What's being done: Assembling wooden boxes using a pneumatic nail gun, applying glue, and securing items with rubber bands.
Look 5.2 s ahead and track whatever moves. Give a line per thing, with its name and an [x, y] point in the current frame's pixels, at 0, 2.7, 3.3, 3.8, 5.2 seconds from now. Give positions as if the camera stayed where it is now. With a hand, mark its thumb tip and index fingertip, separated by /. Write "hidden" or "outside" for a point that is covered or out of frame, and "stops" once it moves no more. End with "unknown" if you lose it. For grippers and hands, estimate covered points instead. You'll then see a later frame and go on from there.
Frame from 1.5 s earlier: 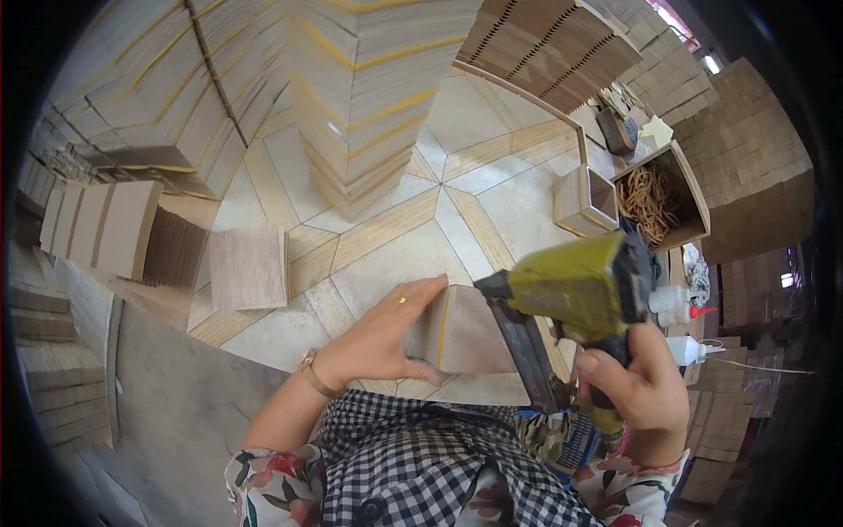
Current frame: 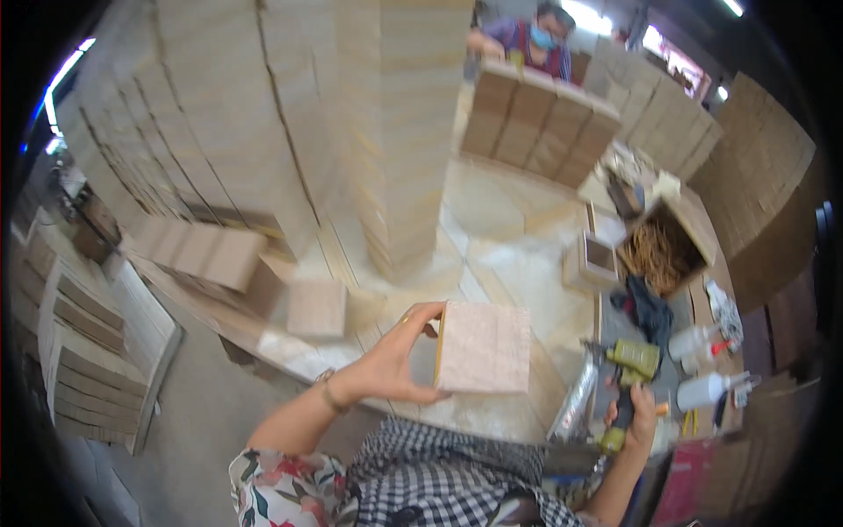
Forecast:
green pneumatic nail gun: [619, 375] [599, 387] [601, 390] [600, 390] [612, 382]
square plywood panel: [316, 307] [316, 307] [351, 308] [482, 353] [474, 352]
left hand: [439, 394]/[446, 305] [443, 404]/[437, 318] [339, 361]/[354, 290] [452, 401]/[481, 339] [446, 406]/[477, 326]
right hand: [636, 384]/[624, 377] [619, 389]/[602, 387] [619, 394]/[606, 390] [616, 393]/[602, 389] [623, 400]/[610, 385]

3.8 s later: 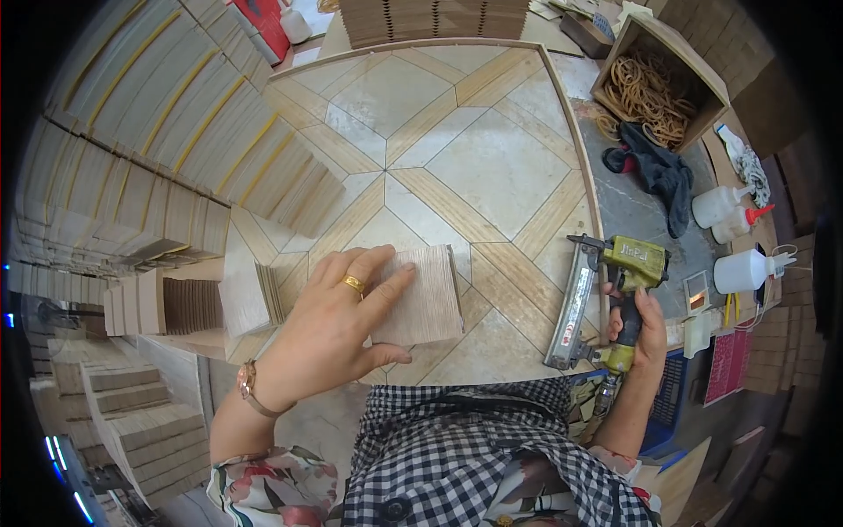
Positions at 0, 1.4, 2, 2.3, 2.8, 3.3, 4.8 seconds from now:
green pneumatic nail gun: [619, 283] [628, 297] [565, 348] [564, 353] [573, 340] [538, 246] [425, 236]
left hand: [403, 362]/[412, 273] [401, 368]/[403, 257] [387, 354]/[388, 271] unknown
right hand: [641, 287]/[622, 280] [646, 330]/[627, 298] [568, 416]/[569, 347] [562, 420]/[570, 353] [571, 407]/[576, 350] [552, 298]/[553, 254] [435, 296]/[446, 234]

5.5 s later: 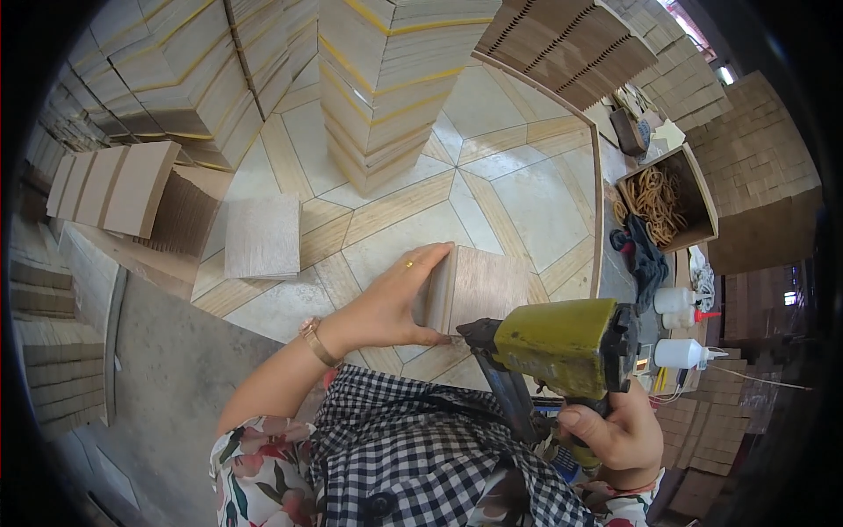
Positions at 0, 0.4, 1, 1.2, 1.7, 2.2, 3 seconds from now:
green pneumatic nail gun: [556, 356] [550, 360] [640, 287] [625, 271] [616, 277] hidden hidden
small wooden box with rubber band: [477, 290] [478, 290] [480, 281] [472, 274] [560, 363] hidden hidden
square plywood panel: [490, 287] [491, 286] [486, 278] [477, 270] [569, 367] hidden hidden
left hand: [444, 342]/[449, 246] [444, 341]/[450, 246] [449, 328]/[447, 237] [448, 321]/[443, 234] [432, 419]/[443, 171] unknown
right hand: [562, 417]/[559, 361] [550, 424]/[550, 362] [655, 289]/[645, 286] [643, 272]/[627, 270] [643, 261]/[647, 260] unknown

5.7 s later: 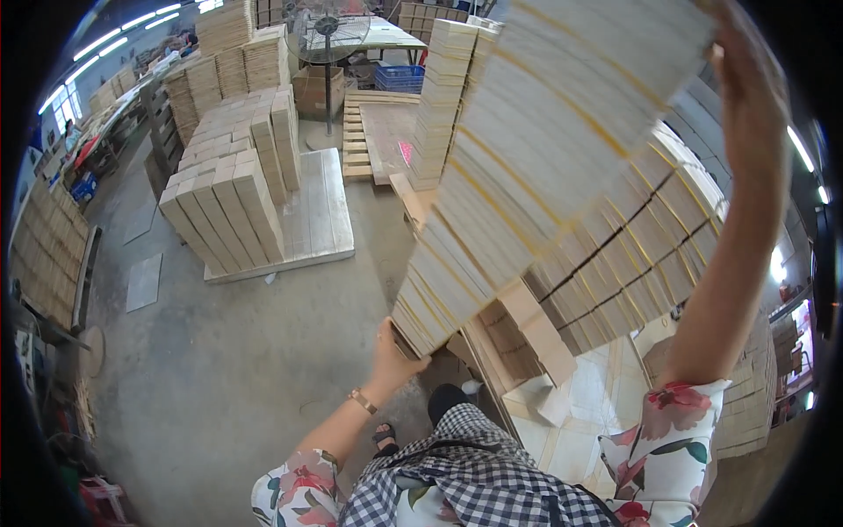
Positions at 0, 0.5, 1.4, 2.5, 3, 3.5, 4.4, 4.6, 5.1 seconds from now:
tall stack of banded wooden boxes: [527, 178] [450, 109] [467, 105] [462, 104] [459, 104] [455, 106] [451, 121] stops
bunch of grooved brown boards: hidden hidden hidden hidden hidden hidden [503, 334] [496, 320] [499, 315]
left hand: [423, 360]/[395, 323] [420, 247]/[399, 222] [434, 219]/[422, 198] [428, 223]/[414, 200] [433, 219]/[417, 200] [433, 219]/[414, 200] [474, 275]/[468, 273] [471, 271]/[464, 266] [473, 262]/[460, 263]

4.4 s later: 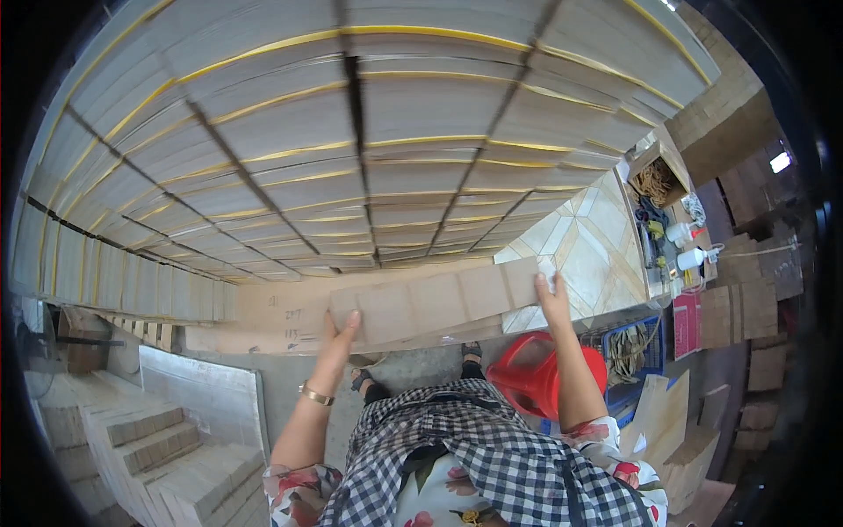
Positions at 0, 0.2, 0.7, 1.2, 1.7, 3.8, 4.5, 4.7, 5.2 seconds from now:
bunch of grooved brown boards: [437, 302] [416, 302] [414, 299] [415, 302] [410, 304] [601, 263] [571, 159] [572, 156] [578, 178]
left hand: [353, 316]/[340, 305] [346, 315]/[329, 308] [336, 311]/[325, 313] [336, 311]/[319, 323] [326, 318]/[316, 326] [572, 276]/[583, 243] [546, 167]/[557, 141] [548, 165]/[558, 140] [553, 189]/[561, 164]
right hand: [536, 278]/[551, 275] [491, 281]/[489, 281] [483, 280]/[481, 283] [484, 274]/[483, 280] [474, 278]/[475, 282] [631, 278]/[617, 244] [597, 176]/[587, 147] [598, 175]/[589, 145] [606, 198]/[594, 169]

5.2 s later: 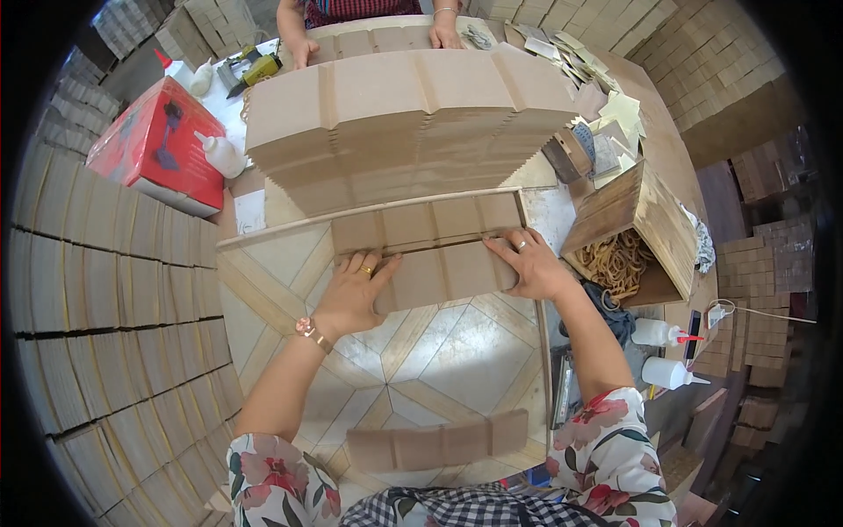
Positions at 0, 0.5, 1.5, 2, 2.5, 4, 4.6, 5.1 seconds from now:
bunch of grooved brown boards: [441, 274] [446, 301] [430, 370] [446, 354] [447, 331] [454, 356] stops
bunch of grooved brown boards: [439, 444] [439, 444] [439, 444] [428, 415] [424, 378] [447, 424] stops
left hand: [380, 313]/[397, 259] [383, 339]/[408, 290] [391, 380]/[382, 342] [401, 330]/[373, 296] [380, 354]/[358, 324] [419, 496]/[423, 472] [391, 449]/[363, 426] [391, 466]/[374, 435]
right hand: [513, 291]/[487, 241] [516, 309]/[495, 268] [502, 388]/[506, 353] [472, 453]/[485, 417] [476, 438]/[475, 408] [502, 472]/[494, 455] [494, 479]/[495, 469] [500, 463]/[500, 457]

